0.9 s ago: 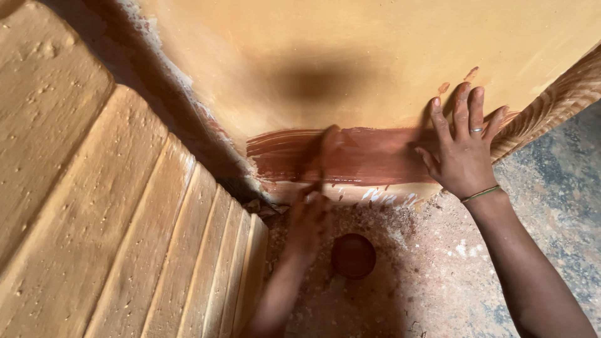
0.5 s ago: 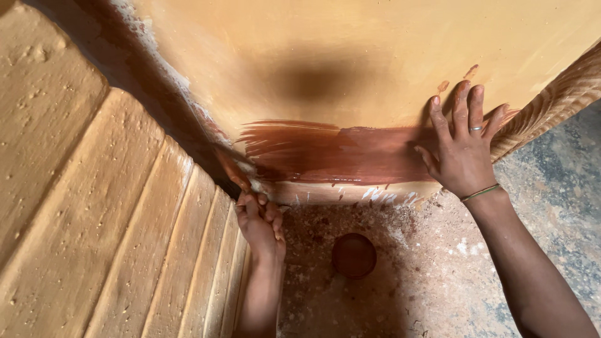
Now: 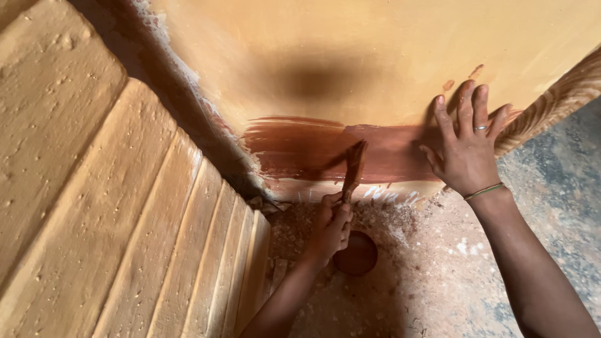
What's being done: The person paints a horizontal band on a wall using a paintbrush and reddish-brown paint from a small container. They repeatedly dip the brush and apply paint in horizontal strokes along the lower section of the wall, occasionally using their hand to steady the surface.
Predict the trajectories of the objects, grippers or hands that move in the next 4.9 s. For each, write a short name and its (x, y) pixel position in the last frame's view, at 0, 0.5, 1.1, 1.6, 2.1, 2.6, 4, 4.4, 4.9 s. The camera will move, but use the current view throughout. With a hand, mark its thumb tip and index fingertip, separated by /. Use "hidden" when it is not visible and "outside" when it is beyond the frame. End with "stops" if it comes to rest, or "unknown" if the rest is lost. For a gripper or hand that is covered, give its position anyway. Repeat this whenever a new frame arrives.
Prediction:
wooden-handled paintbrush: (353, 175) (339, 170) (337, 168) (340, 171) (488, 175) (345, 162) (515, 167) (442, 155) (468, 145)
left hand: (348, 204)/(346, 204) (336, 208)/(332, 192) (314, 231)/(305, 207) (277, 187)/(291, 170) (311, 69)/(289, 35) (309, 113)/(292, 72) (300, 113)/(283, 71) (305, 115)/(290, 68) (306, 116)/(289, 69)
right hand: (422, 152)/(438, 98) (359, 199)/(353, 194) (343, 187)/(333, 199) (354, 177)/(344, 184) (482, 197)/(470, 196) (357, 184)/(349, 189) (502, 179)/(498, 189) (428, 170)/(428, 183) (460, 171)/(456, 185)

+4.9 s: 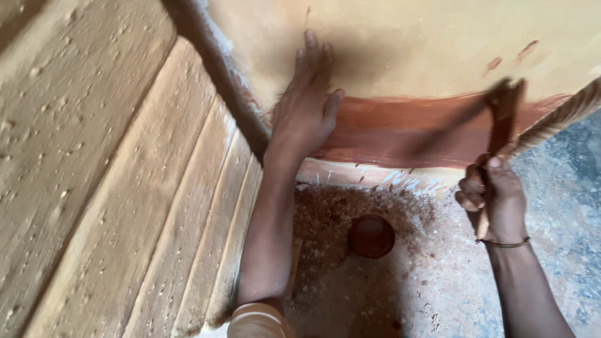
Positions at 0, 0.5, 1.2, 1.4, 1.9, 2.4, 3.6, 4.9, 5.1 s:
wooden-handled paintbrush: (501, 131) (511, 130) (370, 149) (484, 140) (409, 146) (530, 143) (581, 136) (496, 136) (438, 181)
left hand: (336, 93)/(324, 42) (340, 89)/(326, 40) (328, 88)/(321, 38) (331, 87)/(319, 37) (334, 90)/(326, 38) (337, 85)/(327, 37) (341, 90)/(321, 43) (363, 90)/(324, 42) (365, 96)/(319, 52)
right hand: (491, 158)/(484, 172) (507, 155)/(496, 173) (383, 169)/(378, 176) (479, 157)/(469, 168) (418, 161)/(409, 178) (520, 163)/(503, 167) (542, 175)/(533, 160) (476, 169)/(499, 154) (432, 203)/(437, 204)

